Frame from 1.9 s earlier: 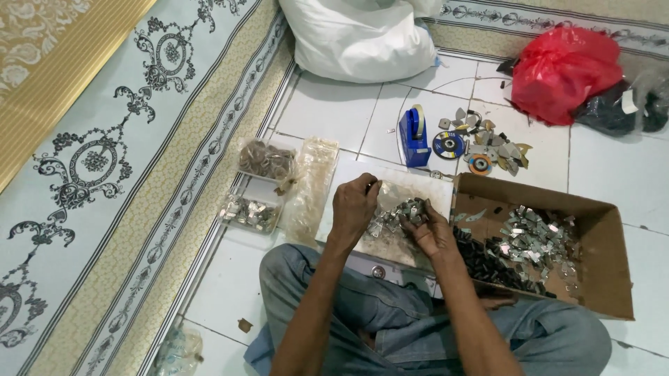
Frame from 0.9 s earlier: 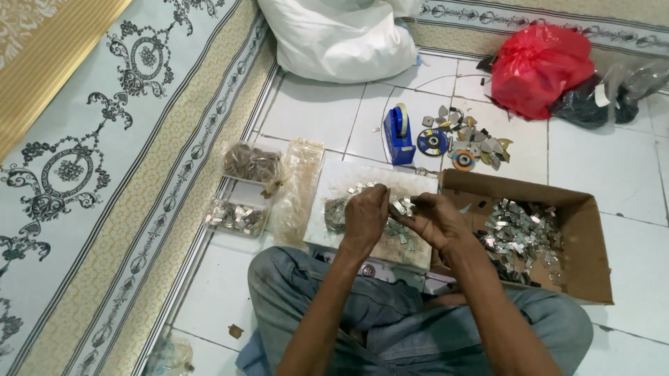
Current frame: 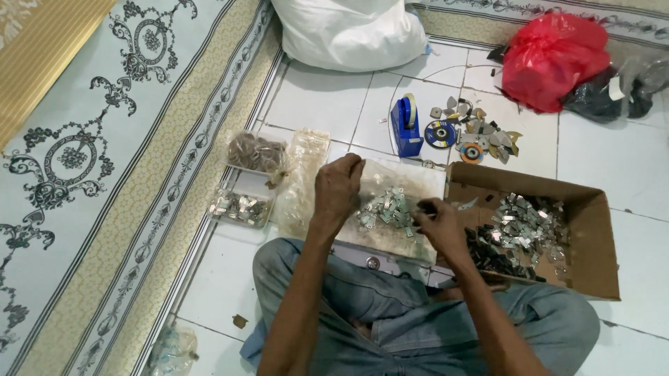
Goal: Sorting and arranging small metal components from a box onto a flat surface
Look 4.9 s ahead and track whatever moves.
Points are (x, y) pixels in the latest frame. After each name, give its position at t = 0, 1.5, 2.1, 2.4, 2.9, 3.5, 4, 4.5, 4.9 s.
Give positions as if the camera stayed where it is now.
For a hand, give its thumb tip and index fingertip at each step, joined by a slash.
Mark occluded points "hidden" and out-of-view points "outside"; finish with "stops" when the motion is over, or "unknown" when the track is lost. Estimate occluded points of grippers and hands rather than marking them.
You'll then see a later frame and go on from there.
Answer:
clear plastic bag: (361, 193) (367, 194) (375, 199) (349, 204) (347, 205) (361, 195) (362, 195) (361, 194) (368, 196)
bunch of small silver metal pieces: (388, 210) (386, 209) (408, 208) (423, 199) (399, 198) (388, 213) (386, 204) (385, 208) (405, 210)
left hand: (362, 165)/(363, 168) (366, 172)/(366, 171) (373, 177)/(374, 177) (378, 181)/(378, 181) (387, 187)/(386, 188) (358, 171)/(360, 172) (356, 173)/(358, 174) (358, 172)/(359, 173) (363, 174)/(364, 176)
right hand: (414, 214)/(418, 203) (399, 208)/(394, 196) (422, 193)/(414, 191) (439, 192)/(433, 188) (416, 188)/(404, 191) (398, 236)/(410, 213) (383, 211)/(407, 187) (399, 211)/(397, 200) (415, 205)/(412, 197)

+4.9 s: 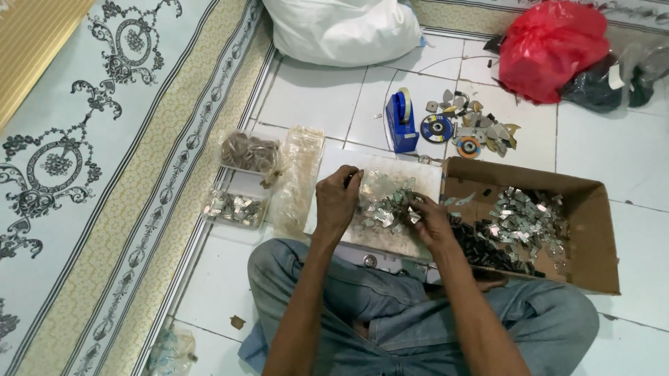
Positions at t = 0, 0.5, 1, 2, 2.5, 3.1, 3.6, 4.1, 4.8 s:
clear plastic bag: (365, 196) (367, 198) (345, 204) (348, 203) (364, 190) (357, 191) (360, 194) (367, 194) (369, 199)
bunch of small silver metal pieces: (403, 209) (406, 206) (403, 200) (398, 198) (395, 207) (384, 202) (381, 206) (398, 206) (411, 205)
left hand: (360, 175)/(361, 177) (365, 178)/(365, 178) (383, 186)/(385, 187) (391, 197)/(392, 198) (359, 163)/(361, 166) (352, 170)/(353, 172) (354, 173)/(355, 174) (364, 176)/(364, 178) (369, 181)/(369, 181)
right hand: (414, 204)/(410, 195) (424, 197)/(417, 198) (421, 189)/(412, 192) (412, 196)/(403, 194) (410, 237)/(418, 224) (381, 215)/(404, 179) (387, 210)/(390, 191) (406, 203)/(409, 192) (424, 199)/(416, 198)

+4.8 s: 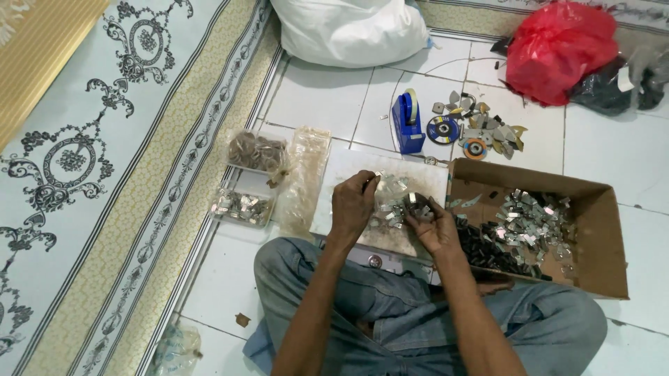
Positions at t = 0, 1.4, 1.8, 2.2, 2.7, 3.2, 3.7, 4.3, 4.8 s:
clear plastic bag: (376, 198) (355, 198) (357, 196) (355, 199) (354, 196) (354, 196) (377, 193) (368, 190) (359, 189)
bunch of small silver metal pieces: (417, 206) (412, 211) (417, 212) (409, 212) (401, 197) (400, 203) (387, 205) stops
left hand: (377, 180)/(377, 181) (399, 193)/(398, 197) (400, 195)/(399, 199) (398, 199)/(399, 200) (399, 202)/(398, 202) (398, 197)/(398, 199) (376, 175)/(378, 177) (363, 180)/(360, 178) (352, 169)/(350, 170)
right hand: (431, 200)/(422, 199) (427, 174)/(410, 198) (437, 172)/(418, 202) (419, 174)/(408, 197) (408, 189)/(408, 184) (413, 187)/(409, 177) (394, 180)/(394, 175) (384, 174)/(380, 175) (412, 214)/(422, 203)

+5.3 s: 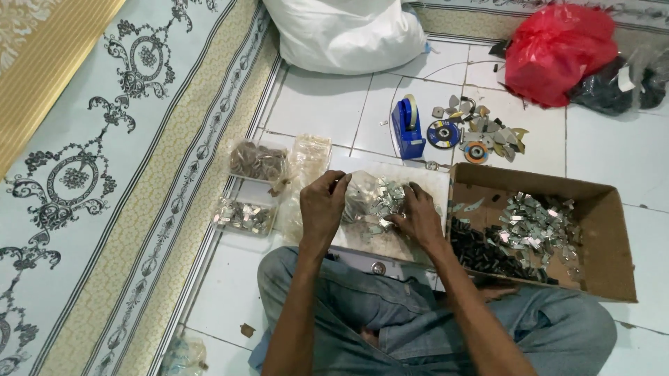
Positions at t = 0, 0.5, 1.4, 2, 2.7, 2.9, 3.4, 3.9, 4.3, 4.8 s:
clear plastic bag: (356, 196) (360, 195) (375, 197) (387, 206) (360, 207) (360, 207) (383, 200) (358, 197) (369, 197) (376, 201)
bunch of small silver metal pieces: (389, 203) (385, 208) (413, 214) (433, 204) (410, 203) (408, 203) (405, 220) (389, 207) (385, 207) (390, 210)
left hand: (348, 178)/(349, 180) (350, 177)/(352, 182) (368, 177)/(367, 180) (387, 185)/(386, 185) (394, 188)/(394, 191) (396, 189)/(396, 191) (377, 178)/(379, 180) (345, 174)/(348, 175) (356, 177)/(358, 179) (367, 177)/(369, 180)
right hand: (388, 219)/(403, 187) (396, 220)/(389, 199) (425, 200)/(421, 203) (451, 187)/(437, 189) (427, 169)/(410, 182) (423, 169)/(408, 179) (431, 171)/(421, 173) (390, 226)/(408, 202) (375, 213)/(393, 184) (398, 219)/(395, 201)

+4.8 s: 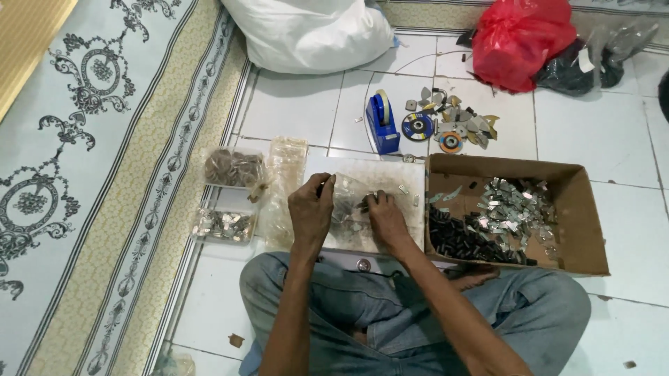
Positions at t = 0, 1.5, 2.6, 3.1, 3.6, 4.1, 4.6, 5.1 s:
clear plastic bag: (344, 202) (344, 202) (331, 214) (328, 210) (337, 199) (334, 197) (335, 202) (346, 204)
bunch of small silver metal pieces: (366, 208) (387, 206) (385, 215) (375, 220) (364, 211) (354, 209) (357, 213) (377, 211)
left hand: (333, 179)/(335, 181) (336, 182)/(338, 183) (373, 202)/(375, 205) (366, 193)/(369, 193) (327, 172)/(330, 173) (324, 174)/(325, 175) (326, 178)/(329, 179) (341, 180)/(342, 181)
right hand: (375, 215)/(370, 198) (400, 197)/(396, 194) (408, 186)/(397, 199) (401, 192)/(387, 189) (374, 224)/(376, 210) (348, 218)/(356, 184) (370, 219)/(368, 204) (388, 202)/(391, 196)

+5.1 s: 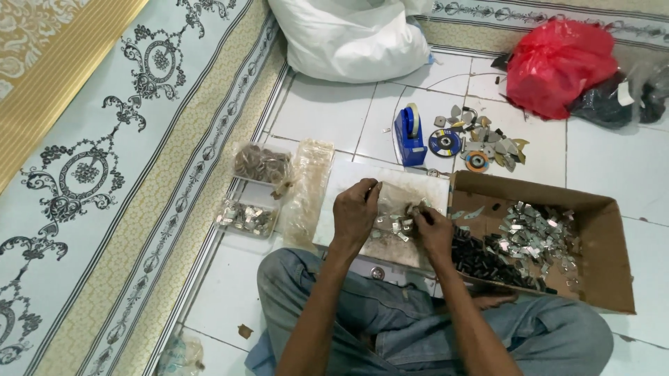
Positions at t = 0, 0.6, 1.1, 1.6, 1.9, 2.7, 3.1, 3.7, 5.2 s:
clear plastic bag: (379, 208) (384, 210) (363, 215) (363, 213) (362, 212) (381, 188) (381, 177) (367, 185) (371, 190)
bunch of small silver metal pieces: (402, 221) (419, 214) (416, 201) (411, 227) (411, 227) (411, 227) (411, 227) (391, 218) (393, 213)
left hand: (378, 185)/(378, 185) (385, 186)/(386, 186) (403, 189)/(403, 191) (405, 195)/(407, 195) (403, 192)/(405, 194) (374, 158)/(375, 159) (372, 150)/(374, 150) (357, 162)/(360, 161) (363, 173)/(364, 173)
right hand: (416, 213)/(419, 208) (437, 206)/(431, 204) (425, 186)/(421, 188) (416, 205)/(407, 200) (415, 205)/(412, 190) (362, 231)/(378, 206) (362, 210)/(368, 197) (399, 251)/(408, 202) (403, 211)/(405, 205)

